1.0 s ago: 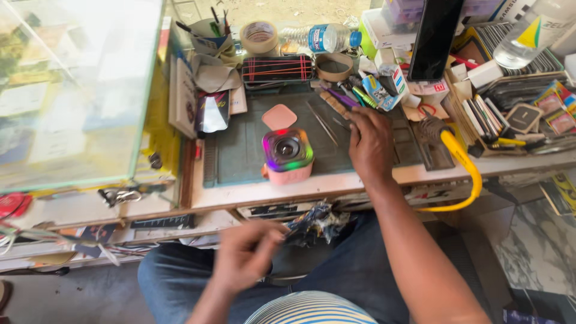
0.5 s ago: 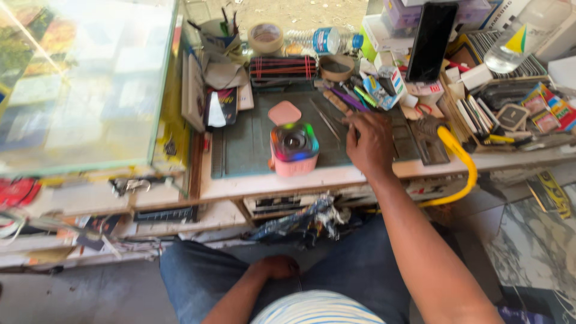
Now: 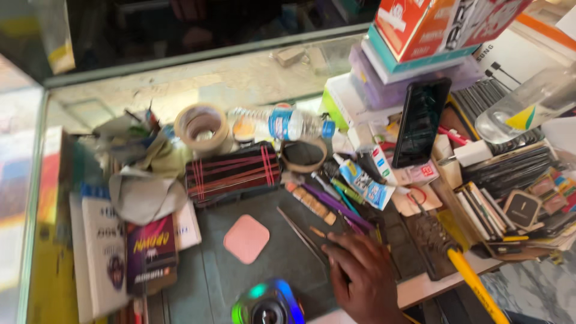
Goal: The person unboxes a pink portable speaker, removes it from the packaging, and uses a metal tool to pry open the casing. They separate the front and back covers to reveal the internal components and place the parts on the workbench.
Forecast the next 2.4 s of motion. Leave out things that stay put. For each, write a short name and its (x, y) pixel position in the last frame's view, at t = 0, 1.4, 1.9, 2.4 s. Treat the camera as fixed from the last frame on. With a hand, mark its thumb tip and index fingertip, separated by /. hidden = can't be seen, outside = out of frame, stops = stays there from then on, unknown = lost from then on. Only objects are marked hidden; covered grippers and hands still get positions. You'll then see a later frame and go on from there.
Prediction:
green-handled screwdriver: (347, 191) (346, 165) (350, 209) (335, 304)
pink portable speaker with colored lights: (268, 308) (268, 308) (283, 305) (286, 302)
left hand: (302, 301)/(297, 294) outside outside/(238, 279) outside/(248, 281)
right hand: (334, 260)/(330, 247) (352, 184)/(351, 173) (346, 218)/(351, 197) (335, 304)/(338, 271)

